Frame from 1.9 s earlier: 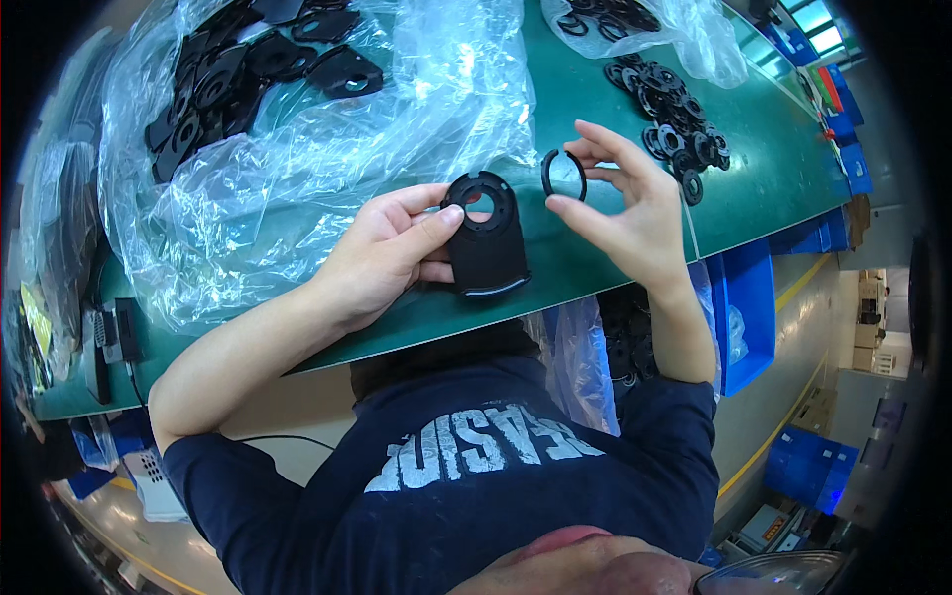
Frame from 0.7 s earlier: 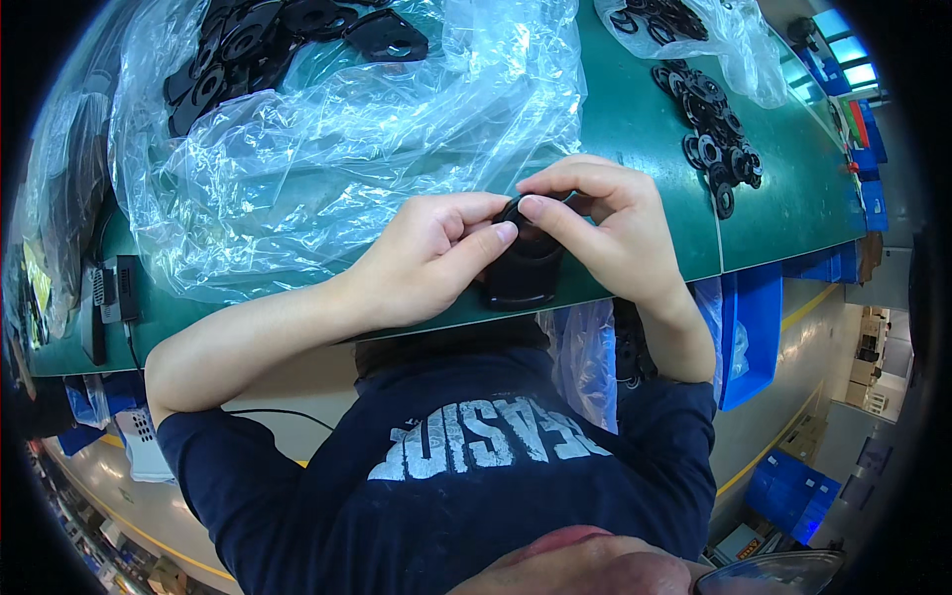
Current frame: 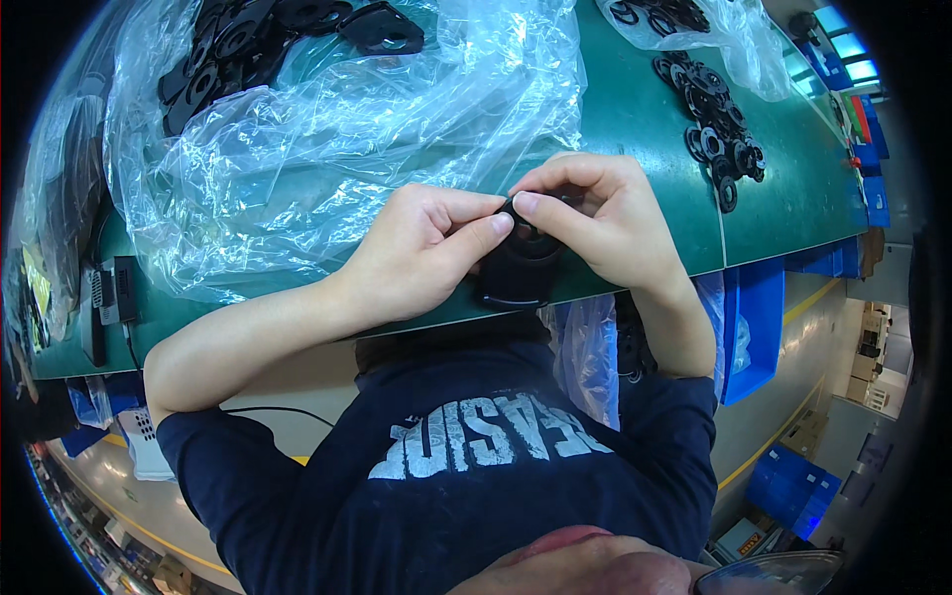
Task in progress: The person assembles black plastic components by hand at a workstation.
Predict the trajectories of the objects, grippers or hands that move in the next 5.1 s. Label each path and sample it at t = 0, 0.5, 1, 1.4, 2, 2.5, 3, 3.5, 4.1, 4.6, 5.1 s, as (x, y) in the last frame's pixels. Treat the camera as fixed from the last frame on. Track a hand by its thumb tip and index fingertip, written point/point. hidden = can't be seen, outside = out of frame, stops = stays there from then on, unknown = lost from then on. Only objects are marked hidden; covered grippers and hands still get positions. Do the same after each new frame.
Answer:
black plastic plate with round hole: (519, 256) (523, 238) (519, 237) (520, 227) (517, 254) (513, 273) (528, 258) (527, 257) (529, 255) (532, 257) (533, 267)
thin black C-shaped ring: (530, 223) (529, 199) (522, 204) (521, 192) (511, 213) (509, 232) (521, 227) (527, 222) (526, 224) (521, 219) (531, 231)
left hand: (506, 219)/(522, 219) (507, 207)/(520, 194) (507, 244)/(519, 211) (507, 229)/(522, 192) (510, 225)/(529, 192) (506, 230)/(521, 215) (512, 235)/(534, 202) (507, 249)/(525, 194) (509, 242)/(527, 188) (512, 238)/(532, 193) (506, 227)/(522, 216)
right hand: (524, 201)/(515, 192) (543, 240)/(552, 168) (535, 241)/(550, 174) (547, 221)/(545, 167) (547, 220)/(553, 209) (534, 238)/(530, 222) (549, 222)/(545, 208) (546, 213)/(550, 189) (550, 221)/(564, 196) (558, 218)/(559, 208) (546, 236)/(542, 221)

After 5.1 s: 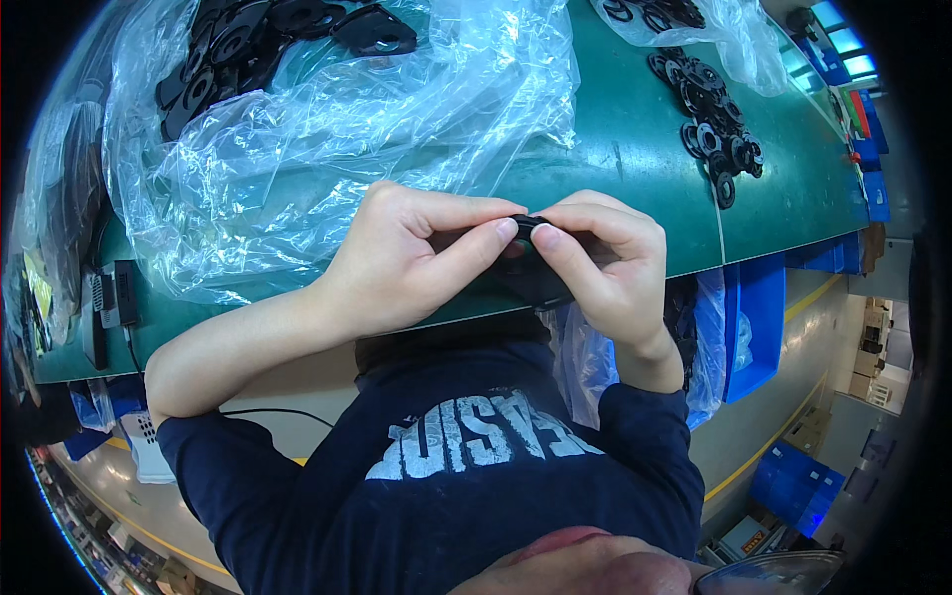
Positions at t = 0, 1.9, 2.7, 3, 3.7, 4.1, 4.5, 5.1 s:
black plastic plate with round hole: (527, 265) (531, 217) (530, 262) (528, 266) (645, 345) (652, 352) hidden hidden
thin black C-shaped ring: (524, 229) (524, 183) (528, 232) (523, 233) (648, 335) hidden hidden hidden
left hand: (499, 225)/(515, 214) (499, 221)/(518, 187) (504, 214)/(517, 231) (500, 221)/(516, 240) (465, 215)/(492, 208) (453, 231)/(479, 216) (461, 244)/(487, 227) (476, 266)/(502, 254)
right hand: (539, 234)/(535, 219) (542, 209)/(531, 176) (547, 218)/(527, 201) (552, 222)/(532, 204) (660, 335)/(656, 332) (650, 344)/(666, 343) (654, 334)/(671, 334) (668, 328)/(675, 327)

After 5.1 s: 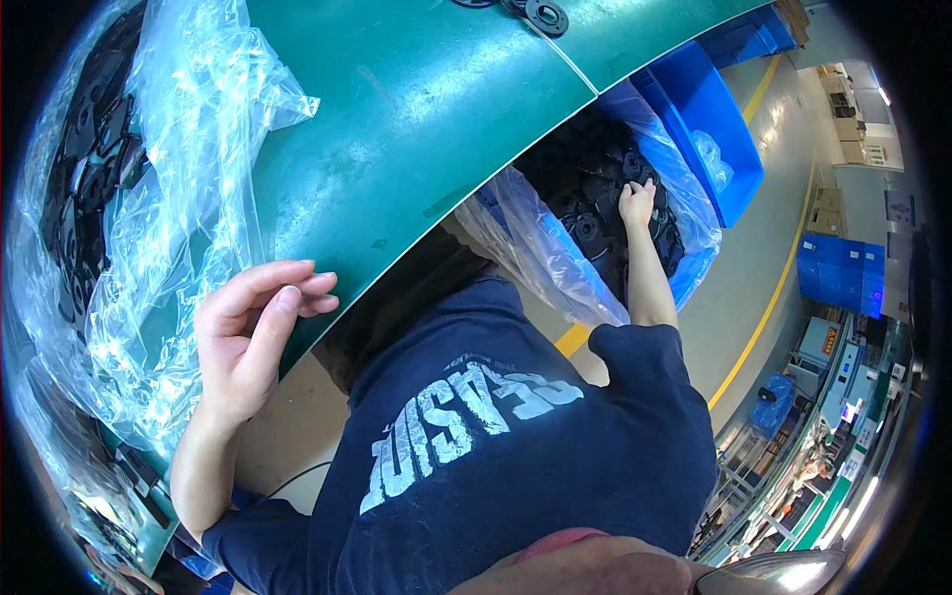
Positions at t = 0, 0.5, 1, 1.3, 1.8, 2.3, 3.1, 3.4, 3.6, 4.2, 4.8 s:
black plastic plate with round hole: (118, 174) (118, 174) (118, 174) (160, 147) (94, 148) (222, 198) (300, 229) (307, 215) (299, 225) (304, 235) (305, 236)
flat black plastic washer: (547, 18) (547, 18) (547, 18) (547, 18) (547, 18) (547, 18) outside (355, 129) (279, 187) (286, 203) (288, 205)
left hand: (289, 292)/(310, 262) (283, 288)/(308, 259) (162, 203)/(159, 159) (161, 176)/(164, 118) (90, 151)/(84, 137) (171, 175)/(196, 152) (256, 209)/(282, 177) (268, 208)/(292, 169) (274, 224)/(289, 170) (288, 230)/(303, 178) (276, 222)/(311, 199)
right hand: (627, 186)/(634, 181) (603, 176)/(606, 170) (592, 144)/(587, 123) (525, 124)/(516, 108) (491, 45)/(480, 31) outside (560, 16)/(566, 8) (389, 126)/(392, 108) (309, 166)/(315, 154) (310, 178)/(302, 151) (313, 162)/(312, 152)

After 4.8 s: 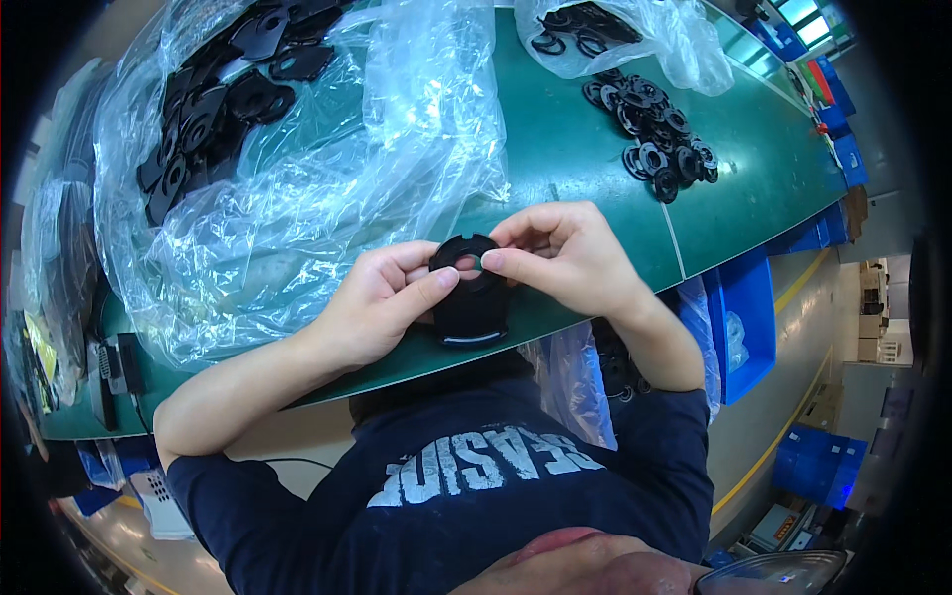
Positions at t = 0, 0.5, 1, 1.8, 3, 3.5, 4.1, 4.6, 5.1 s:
flat black plastic washer: (467, 262) (469, 257) (469, 259) (468, 258) (473, 249) (472, 251) (477, 272) (481, 281) (474, 257)
thin black C-shaped ring: (547, 45) (544, 45) (584, 81) (556, 220) (507, 252) (463, 253) (474, 271) (477, 280) (470, 258)
left hand: (454, 270)/(478, 265) (455, 265)/(477, 258) (457, 265)/(479, 262) (453, 254)/(474, 257) (449, 251)/(476, 237) (455, 259)/(480, 241) (467, 274)/(486, 262) (466, 273)/(482, 275) (466, 287)/(477, 255)
right hand: (500, 241)/(494, 229) (542, 45)/(545, 38) (586, 90)/(585, 79) (550, 235)/(558, 180) (517, 276)/(536, 176) (486, 282)/(485, 212) (484, 257)/(475, 234) (474, 259)/(470, 241) (498, 289)/(505, 228)

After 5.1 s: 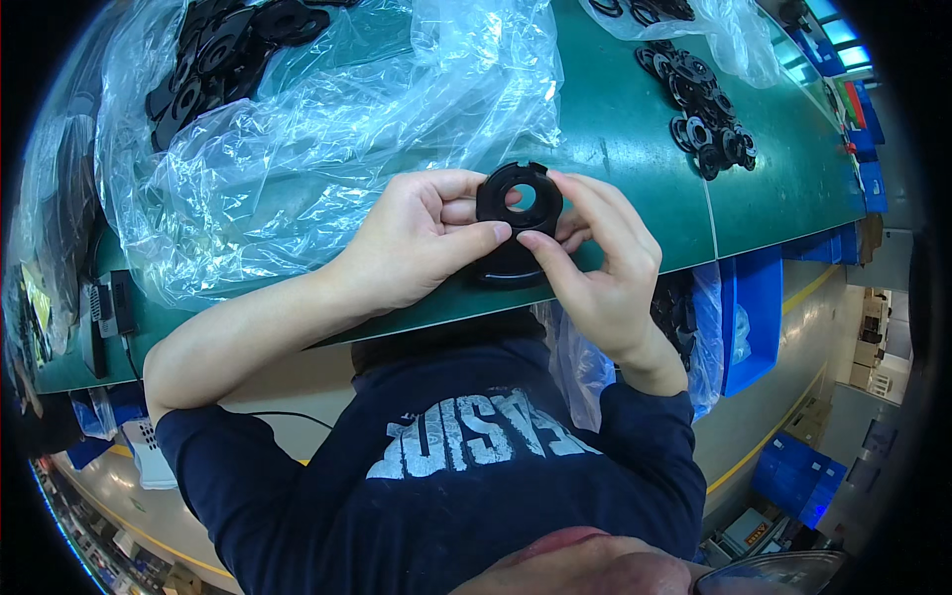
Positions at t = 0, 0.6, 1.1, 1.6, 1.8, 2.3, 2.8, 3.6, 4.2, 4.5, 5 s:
black plastic plate with round hole: (513, 229) (509, 226) (511, 225) (509, 228) (512, 226) (513, 228) (521, 249) (509, 278) (534, 252) (529, 239) (530, 243)
flat black plastic washer: (519, 198) (516, 198) (518, 198) (516, 201) (518, 198) (518, 201) (515, 220) (504, 246) (529, 223) (527, 209) (530, 213)
thin black C-shaped ring: (519, 196) (516, 195) (521, 195) (514, 199) (516, 195) (516, 198) (512, 217) (504, 241) (529, 220) (525, 206) (529, 210)
left hand: (507, 229)/(519, 198) (506, 234)/(517, 203) (504, 235)/(514, 199) (498, 238)/(511, 203) (493, 226)/(510, 201) (499, 233)/(512, 203) (509, 240)/(525, 170) (498, 232)/(512, 220) (515, 235)/(531, 206) (514, 243)/(528, 210) (517, 248)/(536, 208)
right hand: (538, 236)/(556, 171) (527, 235)/(545, 166) (539, 230)/(555, 195) (533, 231)/(572, 163) (536, 232)/(571, 151) (532, 232)/(547, 161) (550, 217)/(558, 191) (525, 241)/(521, 226) (557, 198)/(544, 195) (558, 203)/(557, 167) (549, 208)/(559, 159)

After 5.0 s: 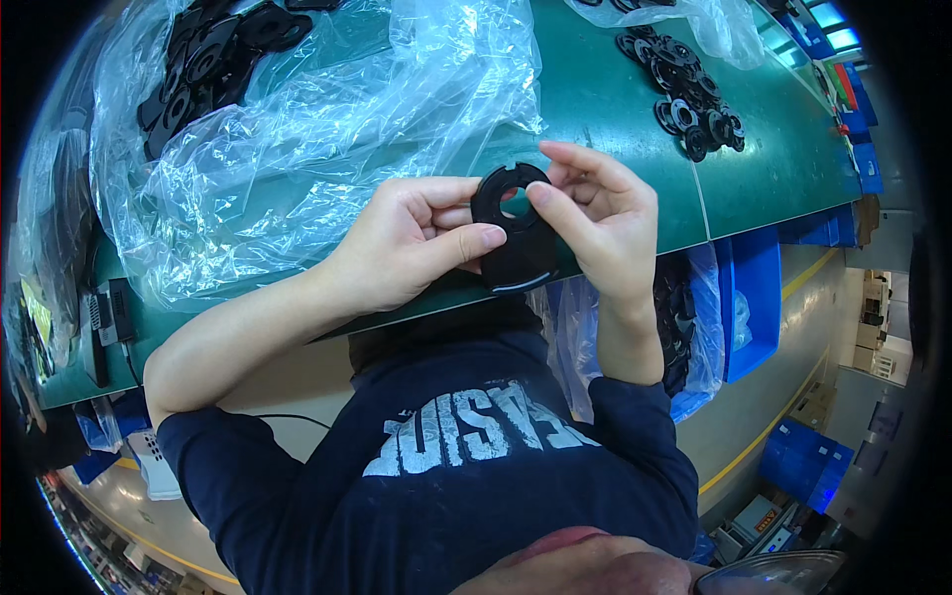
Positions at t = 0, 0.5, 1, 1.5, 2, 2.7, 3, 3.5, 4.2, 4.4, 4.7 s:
black plastic plate with round hole: (515, 231) (515, 251) (505, 266) (529, 273) (645, 305) (618, 264) hidden hidden hidden hidden hidden
flat black plastic washer: (513, 201) (509, 222) (502, 237) (526, 251) (649, 294) hidden hidden hidden hidden hidden hidden
thin black C-shaped ring: (512, 198) (509, 219) (502, 234) (528, 248) (649, 294) hidden hidden hidden hidden hidden hidden
black plastic plate with round hole: (274, 27) (274, 27) (274, 27) (274, 27) (274, 27) (274, 27) (274, 27) (280, 35) outside (459, 172) (453, 220)
left hand: (501, 236)/(519, 197) (490, 201)/(512, 206) (489, 210)/(502, 223) (498, 237)/(521, 236) (476, 246)/(510, 226) (472, 247)/(503, 234) (511, 279)/(547, 260) (264, 45)/(289, 9) outside (414, 121)/(432, 111) (433, 158)/(451, 157)
right hand: (532, 195)/(541, 147) (542, 227)/(525, 197) (528, 222)/(516, 200) (539, 278)/(540, 219) (650, 302)/(648, 291) (611, 263)/(625, 251) (608, 267)/(617, 258) (594, 279)/(601, 259) (670, 220)/(670, 202) (697, 95)/(700, 87) (692, 135)/(702, 136)

